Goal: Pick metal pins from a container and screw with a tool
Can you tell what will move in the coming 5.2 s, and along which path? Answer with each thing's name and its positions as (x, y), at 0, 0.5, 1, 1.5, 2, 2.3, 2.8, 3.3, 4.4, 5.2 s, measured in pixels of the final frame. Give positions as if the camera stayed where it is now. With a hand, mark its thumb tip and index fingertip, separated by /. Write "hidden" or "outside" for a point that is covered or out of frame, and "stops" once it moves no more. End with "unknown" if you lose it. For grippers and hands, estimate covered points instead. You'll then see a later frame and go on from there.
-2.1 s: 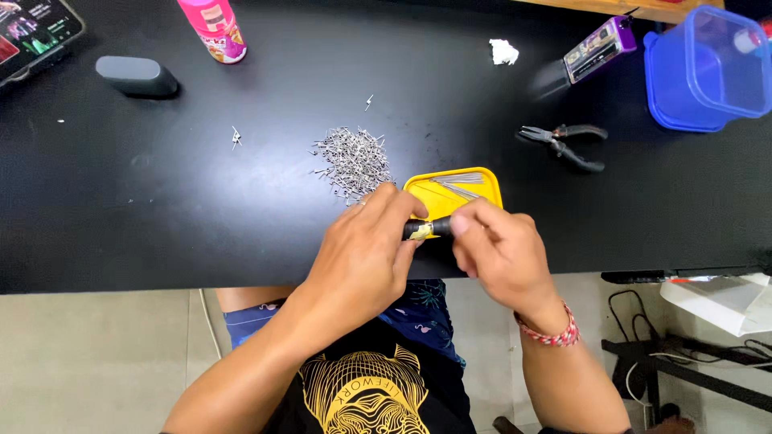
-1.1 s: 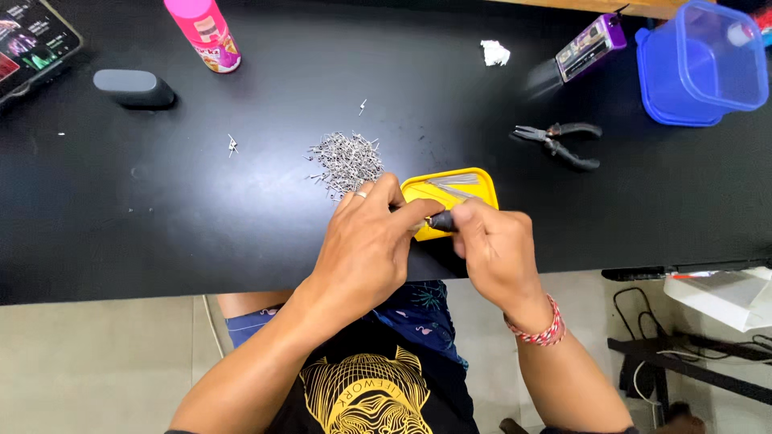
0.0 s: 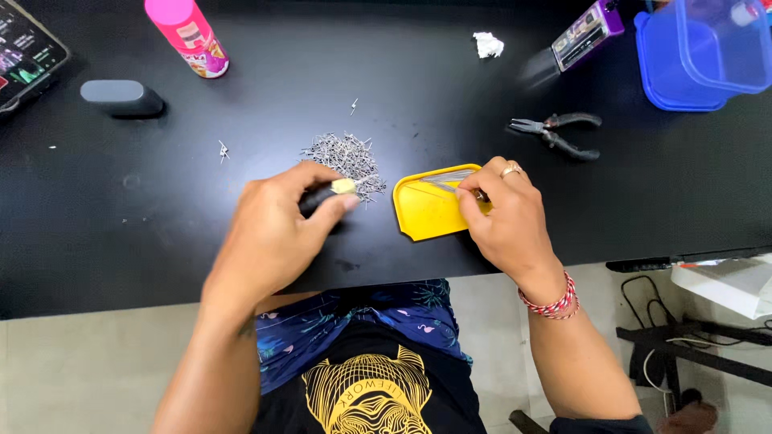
black-handled tool with yellow collar and metal rod: (337, 188) (404, 237) (402, 235) (386, 224) (399, 229) (400, 229) (402, 220) (403, 221) (298, 179) (404, 238)
black tape-wrapped twisting tool: (481, 195) (476, 260) (467, 260) (446, 228) (436, 229) (441, 225) (437, 216) (436, 219) (484, 194) (466, 265)
left hand: (348, 198)/(344, 186) (402, 248)/(428, 227) (399, 245)/(425, 226) (394, 235)/(407, 216) (406, 237)/(410, 225) (398, 240)/(408, 221) (396, 226)/(408, 214) (401, 225)/(417, 202) (315, 188)/(288, 186) (400, 251)/(426, 228)
right hand: (467, 189)/(465, 189) (445, 245)/(448, 253) (436, 240)/(429, 246) (428, 242)/(430, 224) (431, 235)/(425, 227) (439, 241)/(439, 216) (433, 228)/(439, 204) (438, 211)/(439, 226) (467, 193)/(468, 187) (441, 244)/(446, 253)

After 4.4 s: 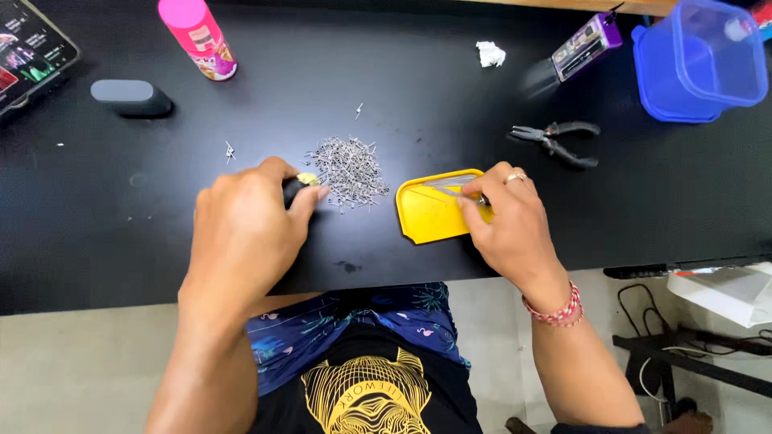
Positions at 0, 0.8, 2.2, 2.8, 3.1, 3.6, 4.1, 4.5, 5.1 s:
black-handled tool with yellow collar and metal rod: (303, 182) (407, 241) (402, 238) (403, 231) (407, 234) (407, 229) (406, 228) (404, 223) (301, 196)
black tape-wrapped twisting tool: (485, 200) (468, 268) (441, 236) (440, 229) (441, 230) (437, 226) (437, 227) (442, 220) (486, 202)
left hand: (319, 191)/(293, 189) (404, 253)/(428, 231) (403, 248)/(414, 232) (414, 246)/(406, 224) (402, 249)/(415, 220) (400, 238)/(415, 211) (395, 234)/(427, 210) (394, 231)/(408, 214) (317, 207)/(284, 210)
right hand: (468, 198)/(469, 192) (443, 247)/(449, 256) (439, 237)/(436, 223) (440, 236)/(434, 212) (447, 214)/(451, 256) (442, 218)/(443, 232) (439, 212)/(447, 253) (438, 219)/(438, 222) (470, 200)/(468, 191)

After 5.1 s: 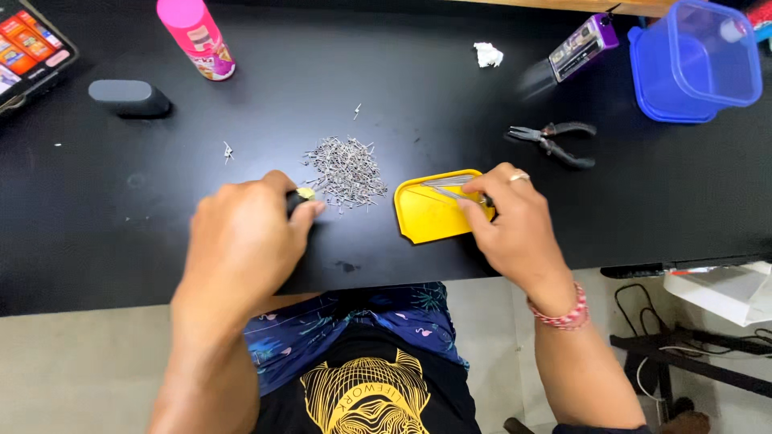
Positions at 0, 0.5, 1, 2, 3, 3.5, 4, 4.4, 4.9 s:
black-handled tool with yellow collar and metal rod: (300, 195) (382, 219) (401, 239) (398, 234) (390, 223) (406, 229) (394, 219) (294, 196) (403, 253)
black tape-wrapped twisting tool: (485, 201) (483, 218) (463, 268) (434, 231) (444, 233) (435, 222) (459, 208) (479, 221) hidden
left hand: (316, 207)/(283, 209) (391, 238)/(397, 209) (397, 249)/(422, 228) (402, 245)/(409, 230) (401, 230)/(426, 225) (403, 223)/(423, 220) (400, 234)/(398, 209) (308, 206)/(277, 202) (330, 224)/(306, 174)
right hand: (468, 199)/(467, 190) (463, 210)/(468, 215) (440, 247)/(439, 253) (436, 240)/(431, 242) (458, 202)/(448, 270) (443, 215)/(440, 222) (458, 218)/(460, 191) (461, 229)/(461, 217) (364, 269)/(365, 256)

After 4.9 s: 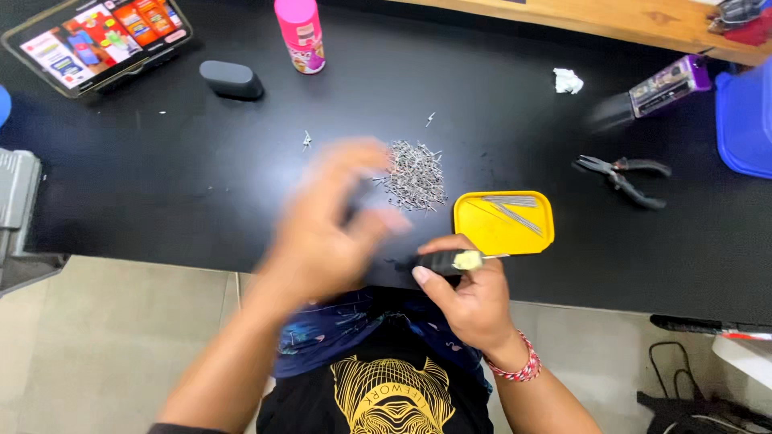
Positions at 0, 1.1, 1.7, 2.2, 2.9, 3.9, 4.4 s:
black-handled tool with yellow collar and metal rod: (460, 260) (454, 264) (416, 215) (447, 221) (460, 242) (450, 243) (459, 251)
black tape-wrapped twisting tool: hidden hidden (542, 234) (549, 229) (526, 278) (486, 245) (490, 252)
thin metal pin: hidden hidden hidden hidden (481, 253) (469, 255) (464, 256)
left hand: (404, 219)/(388, 169) (42, 48)/outside (424, 231)/(430, 206) (450, 235)/(459, 209) (457, 251)/(478, 233) (449, 256)/(465, 240) (453, 250)/(475, 239)
right hand: (419, 269)/(421, 256) (416, 275)/(422, 263) (518, 216)/(517, 218) (525, 218)/(528, 228) (490, 254)/(483, 259) (481, 251)/(475, 247) (500, 228)/(492, 286)

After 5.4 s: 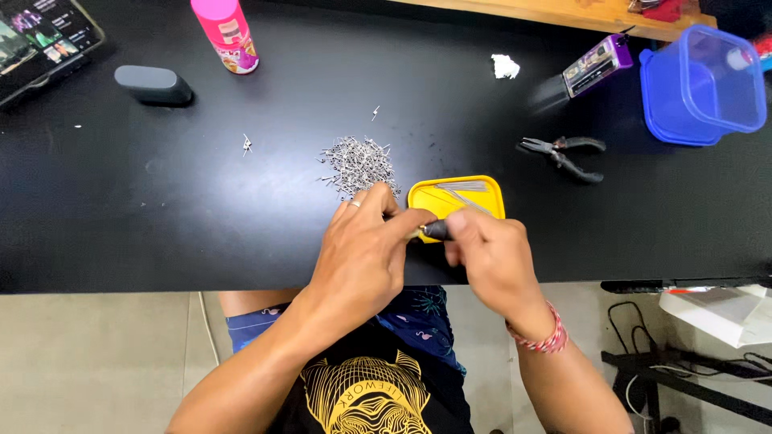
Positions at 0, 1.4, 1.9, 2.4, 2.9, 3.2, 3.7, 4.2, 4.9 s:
black-handled tool with yellow collar and metal rod: (415, 233) (393, 209) (418, 216) (429, 228) (423, 227) (408, 224) (415, 231) (420, 234) (423, 229)
black tape-wrapped twisting tool: (443, 229) (494, 213) (502, 221) (493, 254) (488, 255) (463, 249) (454, 225) stops
left hand: (403, 230)/(428, 226) (404, 226)/(404, 202) (420, 225)/(432, 199) (425, 235)/(449, 219) (424, 243)/(436, 219) (419, 235)/(433, 218) (417, 242)/(429, 226) (419, 246)/(427, 222) (417, 223)/(436, 224)
right hand: (453, 210)/(447, 251) (480, 202)/(479, 202) (477, 207)/(476, 218) (459, 241)/(458, 246) (454, 238)/(451, 242) (436, 235)/(437, 230) (449, 236)/(444, 239) (456, 231)/(448, 233) (445, 230)/(455, 209)

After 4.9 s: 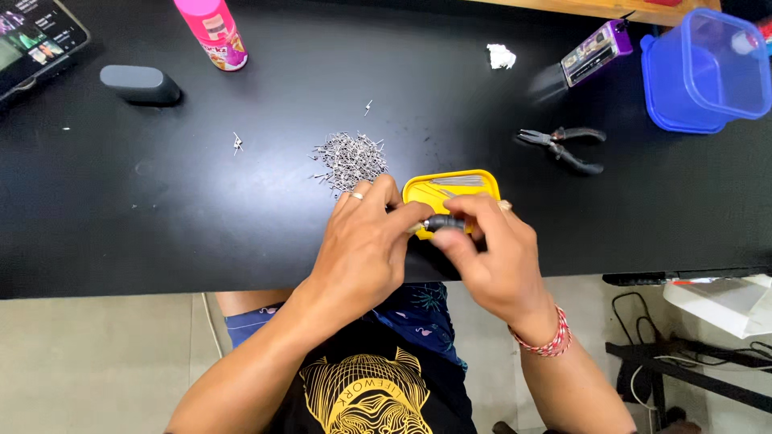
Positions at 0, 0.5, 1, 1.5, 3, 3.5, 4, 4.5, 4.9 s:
black-handled tool with yellow collar and metal rod: (415, 227) (413, 222) (392, 199) (358, 188) (395, 223) (408, 231) (417, 235) (417, 228) (418, 226)
black tape-wrapped twisting tool: (448, 223) (446, 220) (528, 190) (491, 205) (450, 231) (445, 229) (449, 235) (445, 224) (449, 223)
left hand: (409, 221)/(428, 222) (408, 220)/(427, 215) (403, 213)/(401, 190) (376, 215)/(367, 175) (404, 233)/(414, 218) (408, 241)/(419, 225) (409, 231)/(431, 228) (405, 223)/(428, 223) (407, 223)/(435, 220)
right hand: (437, 228)/(448, 207) (436, 226)/(446, 204) (511, 196)/(527, 179) (473, 199)/(472, 199) (431, 244)/(436, 224) (440, 235)/(437, 220) (465, 206)/(449, 270) (455, 210)/(445, 236) (458, 204)/(457, 246)

